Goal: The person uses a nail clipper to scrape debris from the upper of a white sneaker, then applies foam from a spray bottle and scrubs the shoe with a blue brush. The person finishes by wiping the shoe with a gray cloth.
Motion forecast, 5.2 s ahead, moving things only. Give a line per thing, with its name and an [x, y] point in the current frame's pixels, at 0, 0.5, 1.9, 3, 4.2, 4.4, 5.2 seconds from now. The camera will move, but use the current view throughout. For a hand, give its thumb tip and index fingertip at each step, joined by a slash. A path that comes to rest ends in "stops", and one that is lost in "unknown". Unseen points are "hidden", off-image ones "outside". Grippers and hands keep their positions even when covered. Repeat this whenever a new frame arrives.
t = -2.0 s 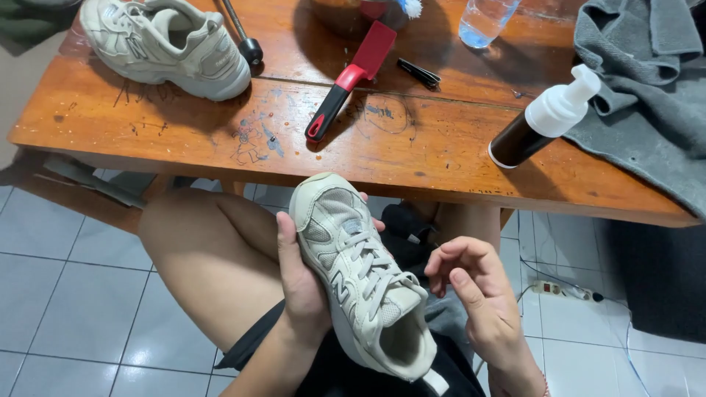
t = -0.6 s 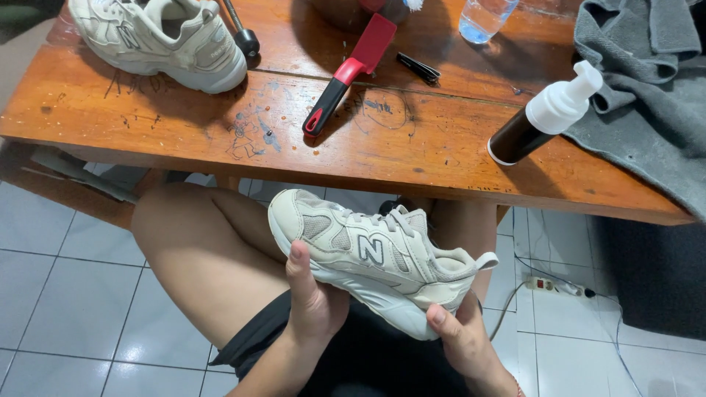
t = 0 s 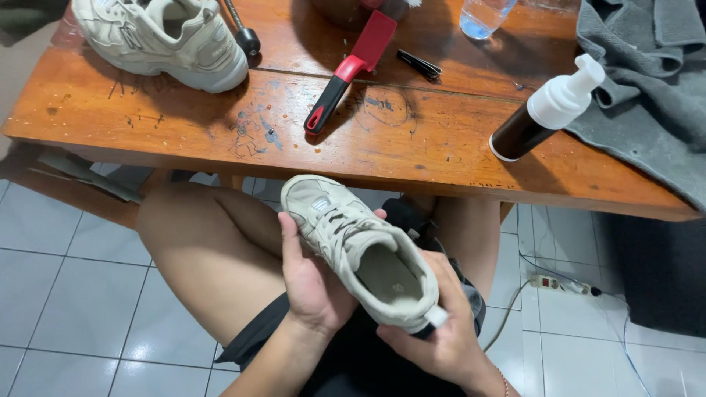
white sneaker: [359, 251] [340, 285] [359, 277] [356, 275] [364, 276] [365, 277] [361, 284]
left hand: [278, 217]/[361, 205] [273, 220]/[390, 228] [285, 239]/[374, 221] [292, 246]/[363, 212] [307, 221]/[367, 196] [308, 221]/[369, 198] [298, 221]/[369, 201]
right hand: [380, 328]/[403, 253] [367, 358]/[395, 318] [379, 345]/[409, 288] [400, 320]/[404, 272] [424, 296]/[424, 273] [430, 293]/[433, 272] [410, 334]/[426, 326]

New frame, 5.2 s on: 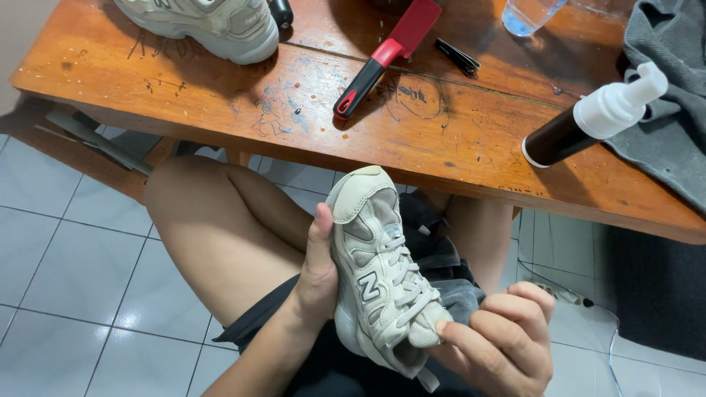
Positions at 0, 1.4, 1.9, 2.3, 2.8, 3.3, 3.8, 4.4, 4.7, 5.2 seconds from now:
white sneaker: [381, 276] [315, 278] [273, 300] [278, 309] [278, 309] [278, 309] [278, 309] [278, 309] [278, 309] [291, 279]
black and silver nail clipper: [457, 56] [459, 55] [351, 224] [322, 241] [326, 246] [321, 236] [331, 241] [326, 234] [327, 235] [358, 261]
left hand: [317, 204]/[390, 191] [297, 208]/[340, 217] [309, 232]/[309, 251] [319, 236]/[321, 213] [325, 231]/[327, 228] [306, 225]/[314, 216] [335, 230]/[331, 218] [305, 212]/[299, 202] [318, 319]/[267, 280] [291, 291]/[303, 284]
right hand: [423, 330]/[441, 324] [463, 50]/[480, 49] [365, 234]/[347, 204] [332, 246]/[325, 209] [339, 242]/[334, 213] [350, 228]/[348, 195] [324, 261]/[326, 219] [333, 242]/[333, 209] [343, 236]/[335, 208] [368, 271]/[358, 253]

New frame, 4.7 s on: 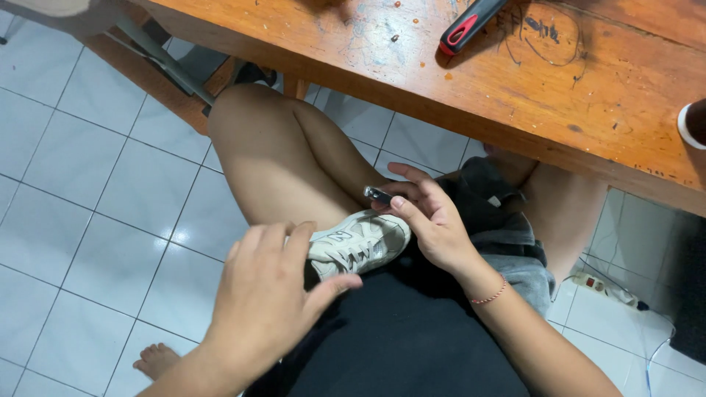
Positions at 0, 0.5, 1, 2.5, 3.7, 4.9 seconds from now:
white sneaker: [347, 248] [350, 250] [420, 308] [436, 317] stops
black and silver nail clipper: [381, 197] [414, 233] [482, 299] [499, 351] [496, 355] [503, 351]
left hand: [358, 281]/[311, 233] [336, 250]/[350, 245] [393, 290]/[392, 303] [460, 320]/[427, 342] stops
right hand: [395, 200]/[390, 168] [418, 242]/[412, 221] [482, 333]/[487, 279] [497, 377]/[494, 332] [498, 373]/[495, 335] [512, 373]/[503, 333]

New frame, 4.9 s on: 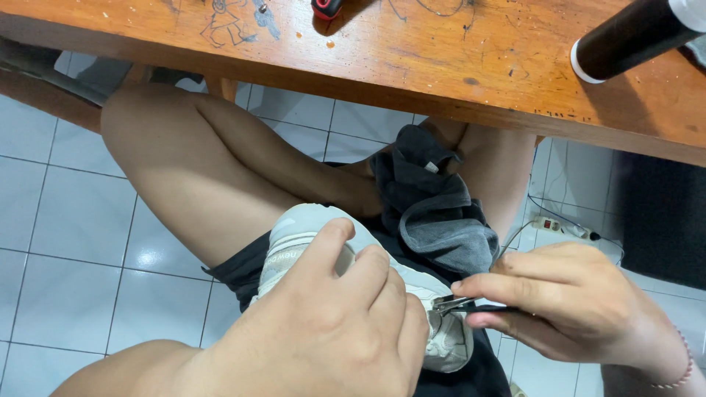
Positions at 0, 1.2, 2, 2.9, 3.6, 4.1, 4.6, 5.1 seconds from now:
white sneaker: [381, 285] [384, 285] [383, 284] [383, 286] [382, 286] [385, 281] [421, 251] [422, 246]
black and silver nail clipper: [461, 304] [456, 309] [458, 300] [455, 308] [459, 300] [456, 282] [457, 205] [462, 198]
left hand: [403, 285]/[372, 316] [415, 293]/[380, 325] [410, 293]/[380, 325] [413, 297]/[382, 323] [412, 294]/[376, 330] [413, 295]/[383, 315] [405, 282]/[430, 259] [393, 258]/[393, 227]
right hand: [473, 324]/[459, 287] [457, 331]/[445, 292] [471, 324]/[456, 281] [459, 335]/[444, 291] [473, 324]/[457, 279] [466, 315]/[451, 260] [461, 219]/[443, 202] [466, 210]/[443, 197]

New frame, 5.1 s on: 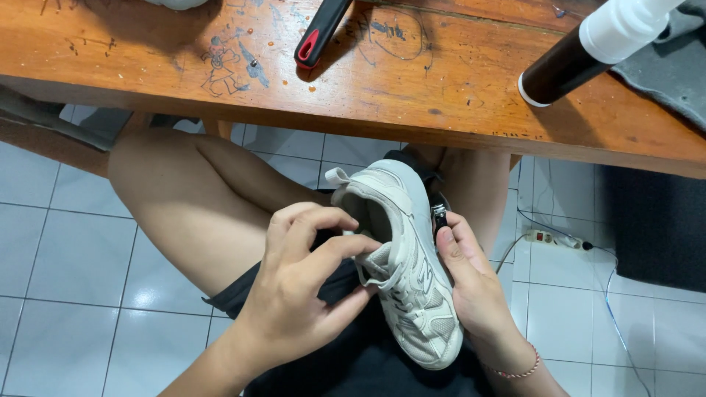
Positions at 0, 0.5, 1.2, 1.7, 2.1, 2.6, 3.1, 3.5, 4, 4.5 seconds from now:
white sneaker: [404, 265] [373, 270] [333, 242] [332, 243] [333, 241] [327, 237] [329, 251] [342, 247] [357, 277] [345, 255]
black and silver nail clipper: [440, 217] [419, 231] [434, 299] [429, 299] [429, 304] [437, 292] [463, 271] [433, 218] [428, 208] [420, 212]
left hand: [375, 277]/[372, 247] [395, 296]/[381, 278] [372, 314]/[379, 300] [377, 315]/[382, 297] [372, 311]/[380, 295] [369, 304]/[372, 292] [372, 280]/[358, 279] [308, 214]/[332, 210] [323, 256]/[348, 238] [322, 237]/[332, 224]
right hand: [444, 228]/[423, 218] [422, 247]/[412, 227] [422, 314]/[444, 277] [416, 323]/[439, 279] [428, 315]/[434, 284] [427, 321]/[439, 271] [468, 293]/[464, 255] [434, 233]/[428, 212] [431, 216]/[422, 213] [418, 227]/[420, 206]

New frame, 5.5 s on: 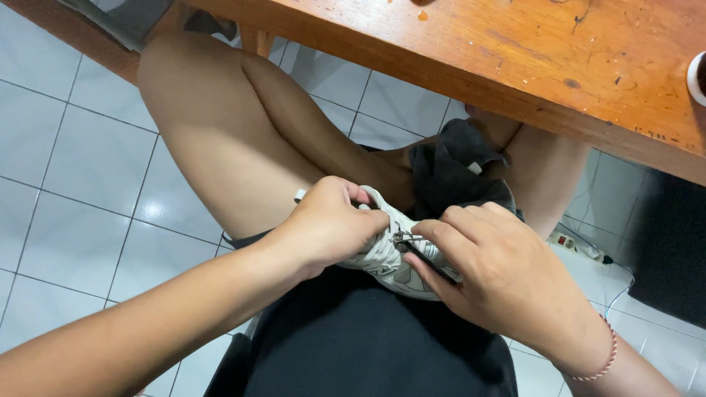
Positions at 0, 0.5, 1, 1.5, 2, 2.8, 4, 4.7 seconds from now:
black and silver nail clipper: [414, 244] [409, 247] [409, 248] [405, 248] [412, 247] [416, 243] [426, 253] [429, 241]
left hand: [379, 222]/[381, 232] [380, 223]/[374, 234] [379, 225]/[381, 236] [377, 224]/[376, 234] [376, 224]/[370, 233] [378, 223]/[373, 232] [375, 227]/[374, 231] [377, 233]/[374, 216]
right hand: [407, 259]/[421, 236] [399, 262]/[414, 239] [398, 262]/[415, 242] [400, 262]/[413, 243] [411, 263]/[418, 238] [408, 255]/[411, 231] [401, 248]/[421, 255] [433, 253]/[438, 232]

